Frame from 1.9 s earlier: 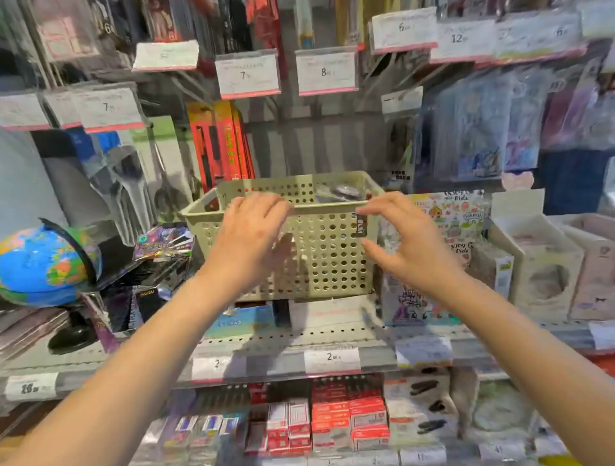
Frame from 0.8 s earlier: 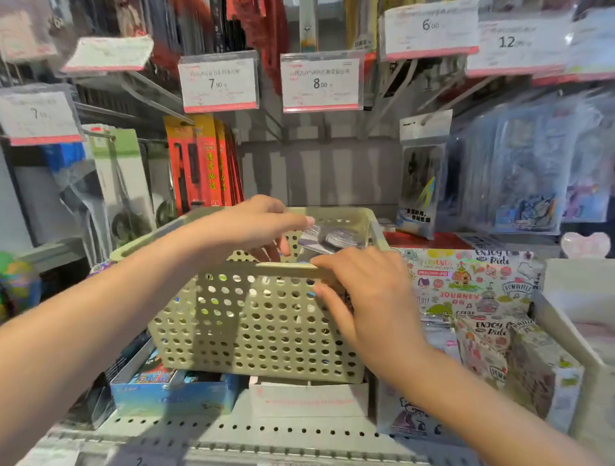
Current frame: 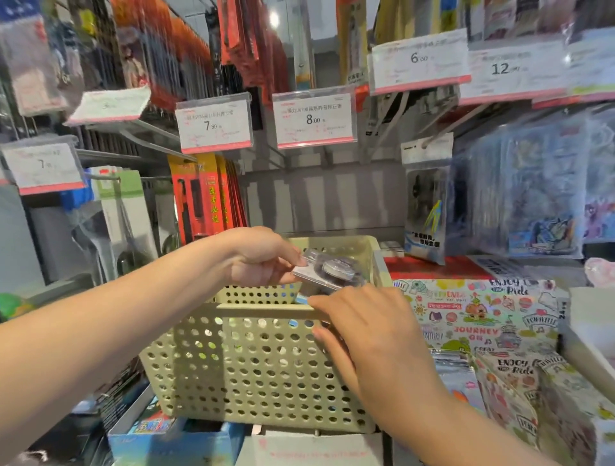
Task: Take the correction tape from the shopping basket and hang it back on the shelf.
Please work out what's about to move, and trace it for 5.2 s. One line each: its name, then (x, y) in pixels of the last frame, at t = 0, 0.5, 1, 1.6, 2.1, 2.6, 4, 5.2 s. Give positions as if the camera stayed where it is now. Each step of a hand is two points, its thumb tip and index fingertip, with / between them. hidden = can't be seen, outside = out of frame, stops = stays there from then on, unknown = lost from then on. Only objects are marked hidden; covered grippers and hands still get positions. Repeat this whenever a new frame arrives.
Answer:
gray correction tape pack: (330, 270) (325, 241) (346, 236) (370, 236) (383, 241) (385, 236) (436, 203) (413, 163)
blue correction tape pack: hidden (333, 286) (333, 286) (333, 286) (335, 286) (326, 263) (337, 187) (343, 148)
left hand: (304, 269)/(310, 265) (291, 245)/(297, 230) (311, 244)/(312, 229) (303, 238)/(302, 245) (316, 284)/(305, 289) (304, 259)/(316, 250) (370, 113)/(382, 144) (373, 82)/(379, 102)
right hand: (317, 326)/(311, 304) (363, 220)/(369, 202) (361, 225)/(375, 216) (383, 234)/(381, 228) (395, 237)/(393, 230) (403, 230)/(401, 225) (456, 218)/(453, 186) (437, 179)/(435, 148)

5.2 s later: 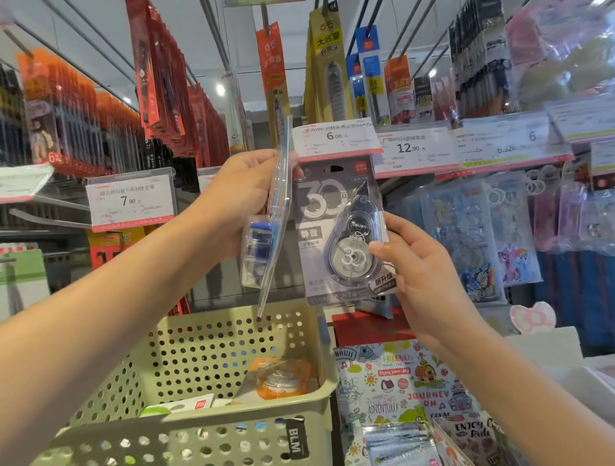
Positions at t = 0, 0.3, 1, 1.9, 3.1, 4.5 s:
gray correction tape pack: (344, 229) (340, 229) (339, 230) (334, 237) (327, 241) hidden
blue correction tape pack: (271, 221) (269, 221) (269, 220) (269, 224) (284, 230) (334, 270)
right hand: (367, 244)/(361, 214) (363, 242)/(357, 212) (360, 247)/(355, 220) (353, 250)/(356, 225) (348, 254)/(361, 225) (350, 287)/(359, 251)

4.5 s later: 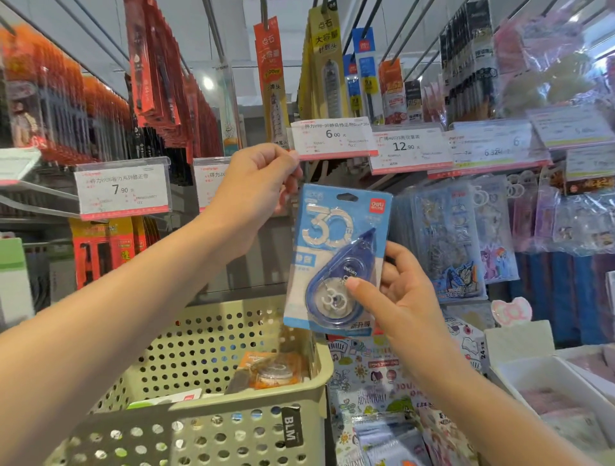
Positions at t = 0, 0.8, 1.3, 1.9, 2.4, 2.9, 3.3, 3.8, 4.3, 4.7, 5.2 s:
blue correction tape pack: (336, 259) (328, 223) (326, 236) (317, 238) (316, 239) (293, 235) stops
orange correction tape pack: (269, 372) (269, 372) (269, 372) (269, 372) (269, 372) (269, 372) (269, 372) (264, 372) (251, 332) (256, 294) (270, 286)
left hand: (294, 156)/(301, 175) (296, 148)/(299, 175) (296, 149)/(298, 175) (296, 155)/(295, 180) (294, 160)/(298, 184) (284, 240)/(271, 256) (252, 328)/(244, 325) (237, 381)/(241, 366) (225, 337)/(237, 324) (223, 311)/(225, 294) (234, 276)/(241, 292)
right hand: (345, 280)/(354, 245) (347, 228)/(345, 203) (342, 236)/(337, 214) (331, 242)/(328, 221) (330, 242)/(328, 224) (293, 261)/(288, 237) (266, 350)/(246, 327) (280, 382)/(243, 365) (261, 351)/(225, 317) (263, 276)/(278, 259) (281, 282)/(287, 261)

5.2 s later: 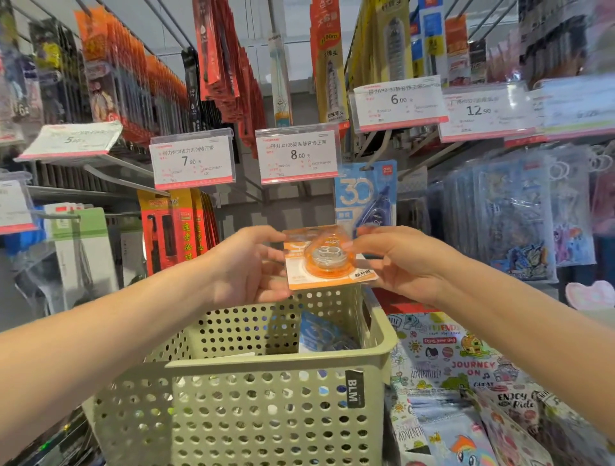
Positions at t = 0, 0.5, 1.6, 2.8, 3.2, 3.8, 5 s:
orange correction tape pack: (327, 258) (346, 252) (364, 241) (420, 233) (417, 224) (405, 205) (382, 209)
blue correction tape pack: (325, 334) (327, 336) (255, 272) (332, 215) (342, 181) (336, 176) (327, 177)
left hand: (289, 248)/(296, 263) (308, 337)/(296, 340) (238, 263)/(244, 261) (351, 141)/(368, 162) (356, 119)/(371, 141) (358, 114)/(363, 132) (346, 116)/(352, 133)
right hand: (338, 254)/(343, 234) (357, 250)/(357, 226) (388, 239)/(376, 212) (445, 245)/(452, 184) (439, 243)/(458, 180) (425, 231)/(432, 172) (398, 226)/(403, 181)

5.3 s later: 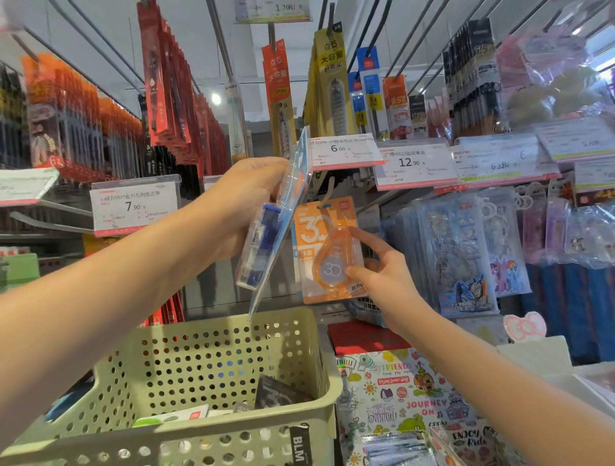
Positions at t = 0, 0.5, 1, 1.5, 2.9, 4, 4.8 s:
orange correction tape pack: (330, 251) (327, 251) (289, 259) stops
blue correction tape pack: (274, 226) (279, 229) (314, 236) (336, 236) (332, 241) (331, 251) (324, 251)
left hand: (292, 163)/(300, 181) (294, 168)/(300, 189) (300, 177)/(318, 191) (298, 173)/(319, 185) (298, 164)/(300, 193) (298, 169)/(301, 195) (297, 171)/(300, 198)
right hand: (345, 268)/(344, 225) (343, 269)/(340, 229) (330, 282)/(334, 226) (308, 282)/(323, 242) (355, 252)/(355, 207) (352, 261)/(354, 221) (339, 259)/(340, 227)

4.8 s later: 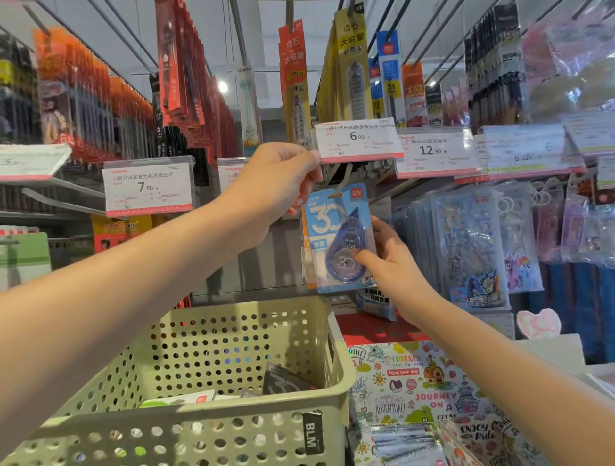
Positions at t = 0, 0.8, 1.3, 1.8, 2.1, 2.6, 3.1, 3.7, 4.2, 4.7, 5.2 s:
blue correction tape pack: (340, 238) (332, 228) stops
gray correction tape pack: (286, 380) (286, 380) (269, 380) (274, 373) (278, 369) (265, 317) (279, 296) (308, 279) (315, 280) (315, 277) (330, 280)
gray correction tape pack: hidden hidden hidden hidden hidden hidden hidden (278, 382) (278, 382) (278, 363) (238, 322)
left hand: (314, 155)/(318, 184) (257, 310)/(260, 305) (254, 373)/(260, 379) (246, 366)/(249, 379) (255, 348)/(266, 355) (226, 292)/(231, 288) (236, 274)/(236, 270) (260, 364)/(253, 369) (261, 395)/(263, 400) (258, 334)/(265, 334) (229, 275)/(233, 276)
right hand: (351, 249)/(353, 217) (273, 330)/(271, 329) (275, 400)/(242, 400) (264, 399)/(253, 408) (253, 385)/(241, 384) (258, 289)/(267, 234) (286, 284)/(289, 273) (311, 271)/(306, 264) (312, 272)/(309, 261) (319, 272)/(314, 263) (340, 277)/(325, 264)

